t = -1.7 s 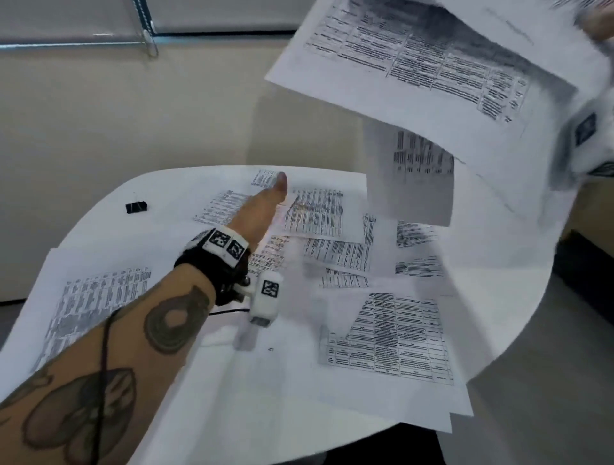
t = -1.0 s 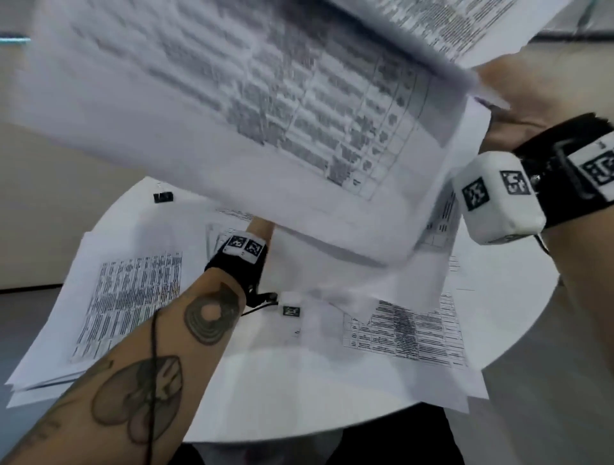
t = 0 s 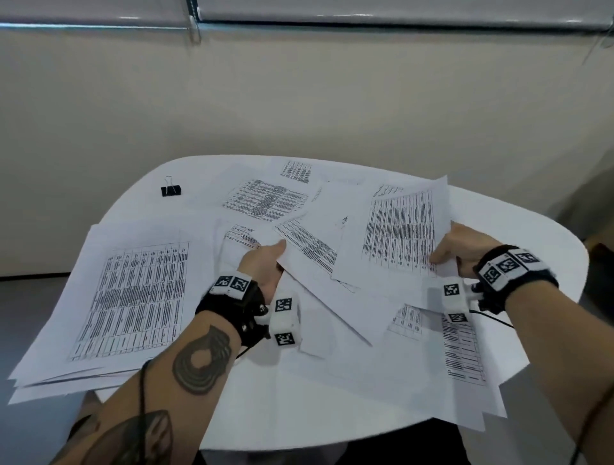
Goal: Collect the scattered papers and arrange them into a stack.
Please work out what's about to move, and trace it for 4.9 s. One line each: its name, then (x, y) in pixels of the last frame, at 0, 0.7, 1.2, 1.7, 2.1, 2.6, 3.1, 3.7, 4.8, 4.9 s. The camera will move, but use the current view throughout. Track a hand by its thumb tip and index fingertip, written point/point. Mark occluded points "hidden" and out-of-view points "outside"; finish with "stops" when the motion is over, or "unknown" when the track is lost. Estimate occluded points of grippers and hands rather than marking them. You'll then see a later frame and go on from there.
first bunch of printed sheets: (365, 254) (378, 261) (373, 279) (376, 272) (376, 272) (359, 245) (372, 260) (344, 264) (347, 260) (341, 259)
left hand: (285, 237)/(295, 255) (310, 258)/(299, 268) (312, 240)/(300, 261) (292, 274)/(288, 265) (297, 270)/(290, 264) (317, 282)/(307, 276) (315, 267)/(308, 270) (311, 274)/(296, 264) (321, 261)/(302, 270) (314, 262)/(296, 272)
right hand: (436, 264)/(421, 245) (459, 206)/(453, 203) (429, 235)/(436, 239) (445, 230)/(456, 234) (437, 255)/(443, 248) (400, 207)/(397, 199) (443, 230)/(452, 234) (369, 236)/(393, 243) (410, 174)/(425, 176) (444, 154)/(456, 157)

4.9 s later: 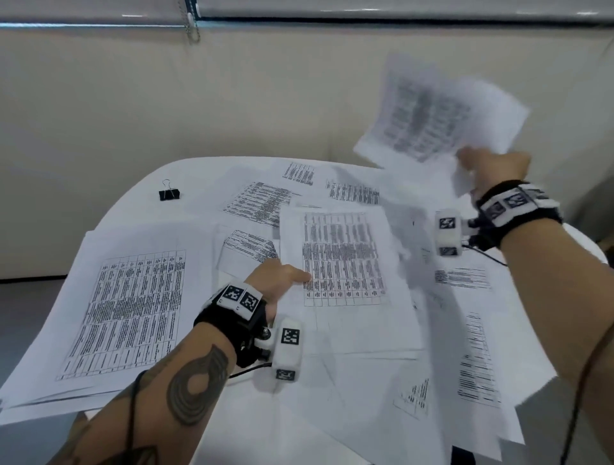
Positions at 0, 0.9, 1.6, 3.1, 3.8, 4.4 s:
first bunch of printed sheets: (345, 268) (337, 258) (374, 82) (298, 147) (322, 246) (303, 249)
left hand: (317, 272)/(298, 281) (312, 253)/(303, 232) (277, 91)/(260, 66) (230, 143)/(213, 134) (259, 224)/(242, 234) (274, 262)/(258, 263)
right hand: (456, 157)/(469, 160) (407, 301)/(422, 297) (518, 71)/(493, 72) (527, 195)/(548, 200) (372, 289)/(385, 281) outside/(306, 394)

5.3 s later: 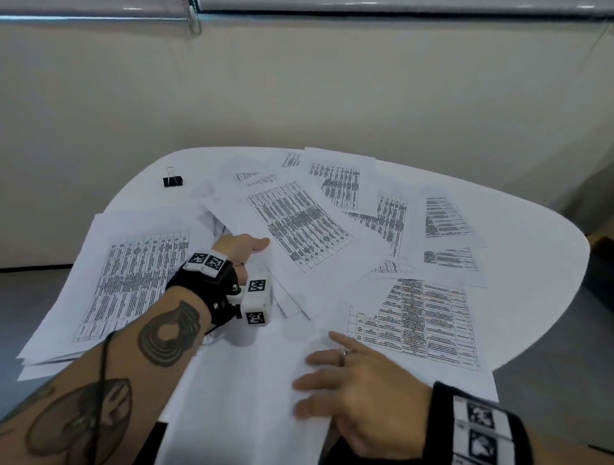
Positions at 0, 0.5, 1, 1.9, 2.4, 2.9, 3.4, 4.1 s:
first bunch of printed sheets: (299, 235) (337, 253) (339, 209) (339, 185) (330, 189) (343, 187) (341, 193) (326, 179)
left hand: (265, 234)/(247, 251) (296, 231)/(283, 243) (298, 206)/(291, 194) (312, 175)/(287, 161) (301, 198)/(281, 189) (313, 201)/(297, 203) (303, 186)/(288, 183) (284, 178)/(274, 179)
right hand: (337, 417)/(297, 419) (384, 225)/(384, 229) (385, 195)/(401, 195) (382, 172)/(400, 148) (376, 206)/(388, 186) (380, 210)/(386, 195) (387, 194)/(409, 178) (364, 200)/(370, 180)

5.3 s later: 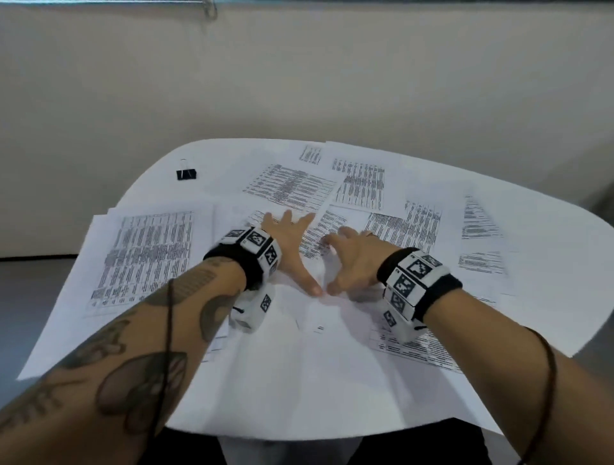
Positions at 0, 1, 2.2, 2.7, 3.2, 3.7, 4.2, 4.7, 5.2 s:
second bunch of printed sheets: (350, 216) (371, 233) (371, 225) (383, 221) (434, 177) (386, 288) (418, 227) (417, 180) (428, 158)
left hand: (318, 294)/(311, 215) (355, 284)/(340, 230) (354, 290)/(334, 223) (352, 293)/(337, 215) (358, 230)/(324, 174) (336, 249)/(308, 199) (317, 224)/(268, 187) (363, 189)/(319, 184) (368, 178)/(351, 160)
right hand: (328, 296)/(324, 240) (407, 238)/(453, 222) (417, 218)/(439, 195) (435, 213)/(451, 203) (504, 164)/(515, 143) (431, 265)/(435, 254) (474, 222)/(482, 207) (446, 203)/(468, 209) (464, 169)/(474, 156)

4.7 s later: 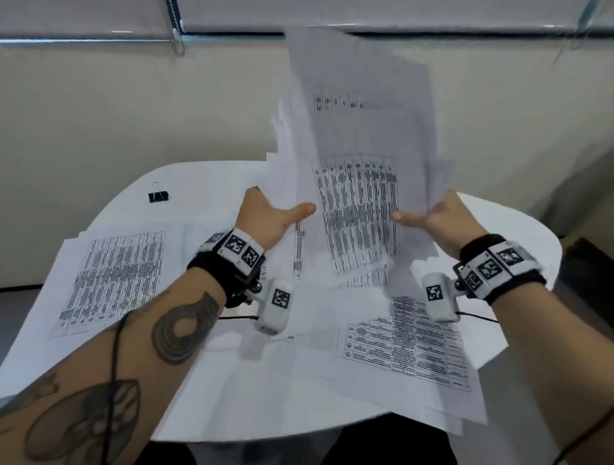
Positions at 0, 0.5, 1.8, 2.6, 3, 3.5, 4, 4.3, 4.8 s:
second bunch of printed sheets: (357, 192) (361, 173) (346, 204) (352, 211) (365, 216) (363, 210) (359, 209) (366, 196) (359, 200)
left hand: (315, 202)/(279, 200) (317, 192)/(302, 177) (309, 209)/(292, 200) (308, 210)/(291, 191) (310, 204)/(298, 188) (295, 188)/(288, 181) (290, 190)/(282, 176) stops
right hand: (387, 211)/(408, 215) (398, 181)/(408, 169) (396, 196)/(412, 187) (413, 200)/(433, 173) (449, 217)/(448, 192) (466, 188)/(474, 183) (452, 185)/(459, 169) (442, 165)/(452, 149) (457, 152)/(464, 141)

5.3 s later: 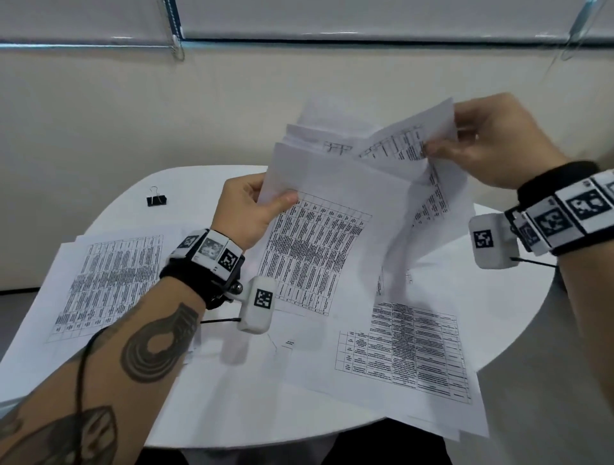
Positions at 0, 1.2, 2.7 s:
second bunch of printed sheets: (350, 216) (374, 199) (366, 192)
left hand: (297, 197)/(291, 179) (288, 192)/(283, 182) (277, 176)/(272, 175)
right hand: (423, 148)/(414, 124) (467, 131)/(470, 124) (459, 164)/(458, 152)

